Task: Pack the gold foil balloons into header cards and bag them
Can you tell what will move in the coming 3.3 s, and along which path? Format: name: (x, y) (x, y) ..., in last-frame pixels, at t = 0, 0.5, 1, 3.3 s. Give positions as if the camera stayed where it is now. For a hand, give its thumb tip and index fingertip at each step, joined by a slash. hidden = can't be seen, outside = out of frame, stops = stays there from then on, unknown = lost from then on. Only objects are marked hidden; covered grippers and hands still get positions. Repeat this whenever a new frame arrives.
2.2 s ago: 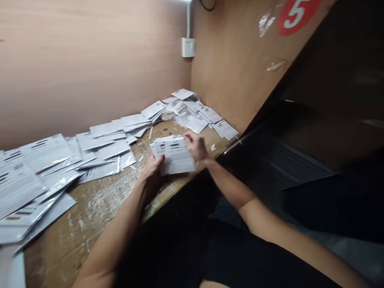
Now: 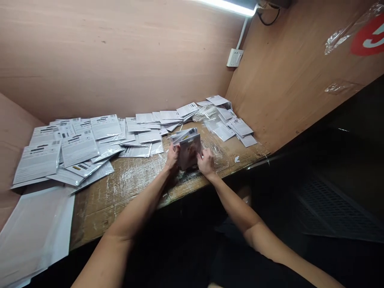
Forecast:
stack of white balloon header cards: (187, 149) (198, 148) (196, 154) (232, 200)
left hand: (180, 144)/(181, 140) (195, 163)/(188, 142) (198, 154)/(193, 148) (214, 122)/(210, 120)
right hand: (196, 152)/(199, 157) (202, 151)/(204, 139) unknown

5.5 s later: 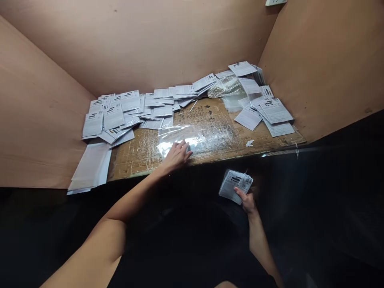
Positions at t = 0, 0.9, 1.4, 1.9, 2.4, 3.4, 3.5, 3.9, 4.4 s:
stack of white balloon header cards: hidden (224, 171) (228, 170) (207, 200) (213, 192) (191, 153) (190, 150) (185, 134) (190, 139)
clear plastic bag: (179, 140) (195, 161) (195, 159) (206, 158) (199, 155) (182, 110) (181, 106) (185, 137) (190, 143)
left hand: (191, 153)/(190, 146) (188, 184)/(186, 176) (191, 168)/(189, 173) (198, 167)/(199, 174) (197, 171)/(199, 173) (169, 139)/(176, 135) (168, 139)/(176, 135) (177, 140)/(169, 125) unknown

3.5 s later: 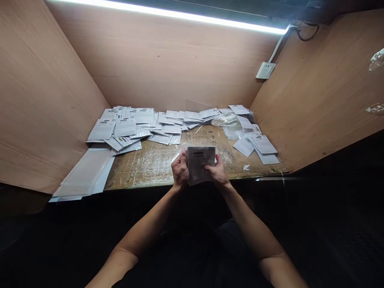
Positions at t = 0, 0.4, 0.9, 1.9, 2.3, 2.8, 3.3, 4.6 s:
stack of white balloon header cards: (201, 165) (198, 151) (198, 156) (206, 142) (212, 150) (212, 150) (212, 148) (217, 147)
clear plastic bag: (200, 128) (198, 153) (198, 159) (206, 148) (211, 155) (213, 155) (214, 154) (218, 154)
left hand: (185, 152)/(190, 150) (192, 154)/(186, 142) unknown
right hand: (201, 164)/(209, 157) (199, 160)/(208, 149) (207, 160)/(205, 158) (213, 155)/(214, 149) (224, 163)/(227, 157) (206, 170)/(205, 171) (228, 161)/(228, 164) (235, 164)/(234, 163)

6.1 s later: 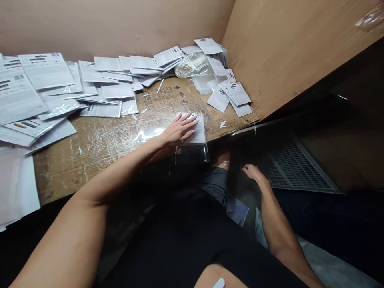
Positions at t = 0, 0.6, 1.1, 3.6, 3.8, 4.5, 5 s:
stack of white balloon header cards: (191, 130) (190, 130) (187, 131) (243, 107) stops
clear plastic bag: (191, 138) (190, 132) (187, 131) (243, 107) stops
stack of white balloon header cards: hidden hidden hidden (177, 93) (175, 102) (170, 122) (160, 122)
left hand: (190, 133)/(197, 122) (181, 151)/(183, 148) (178, 132)/(175, 141) unknown

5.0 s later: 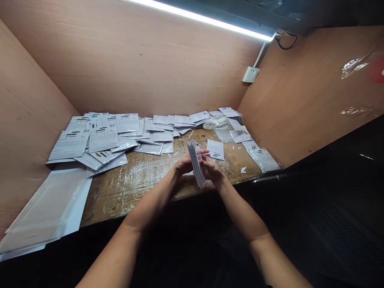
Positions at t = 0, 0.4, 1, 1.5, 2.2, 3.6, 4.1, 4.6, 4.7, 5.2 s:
stack of white balloon header cards: (196, 164) (207, 143) (198, 145) (187, 139) (193, 140) (199, 147) (193, 139) (192, 141) (193, 144) (191, 139)
single header card with gold balloon: hidden hidden hidden hidden hidden (250, 139) (245, 142) (244, 137) (239, 136) hidden
left hand: (200, 159)/(207, 154) (180, 136)/(193, 140) (198, 145)/(196, 142) (185, 138)/(186, 139) (189, 141)/(190, 138) (193, 146)/(197, 144) (184, 140)/(189, 139) (185, 140)/(189, 138) (187, 142)/(190, 139) (187, 139)/(188, 136)
right hand: (200, 161)/(195, 157) (207, 145)/(213, 141) (205, 146)/(206, 143) (226, 149)/(223, 150) (243, 123)/(242, 125) (234, 148)/(229, 148) (243, 144)/(248, 142) (248, 133)/(248, 134) (245, 131)/(245, 131) (218, 113)/(220, 114)

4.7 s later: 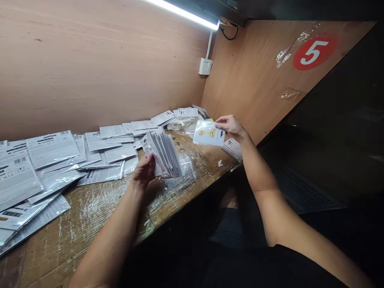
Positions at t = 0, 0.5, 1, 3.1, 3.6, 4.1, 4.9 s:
stack of white balloon header cards: (162, 154) (158, 149) hidden (211, 177) (227, 191) (206, 205) (212, 248)
clear plastic bag: (184, 170) (184, 170) (184, 170) (184, 170) (176, 185) (178, 203) (185, 191)
right hand: (213, 127)/(213, 127) (183, 112)/(185, 112) (184, 118)/(183, 118) (214, 190)/(213, 168) (232, 192)/(229, 187) (210, 200)/(205, 197) (214, 240)/(205, 239)

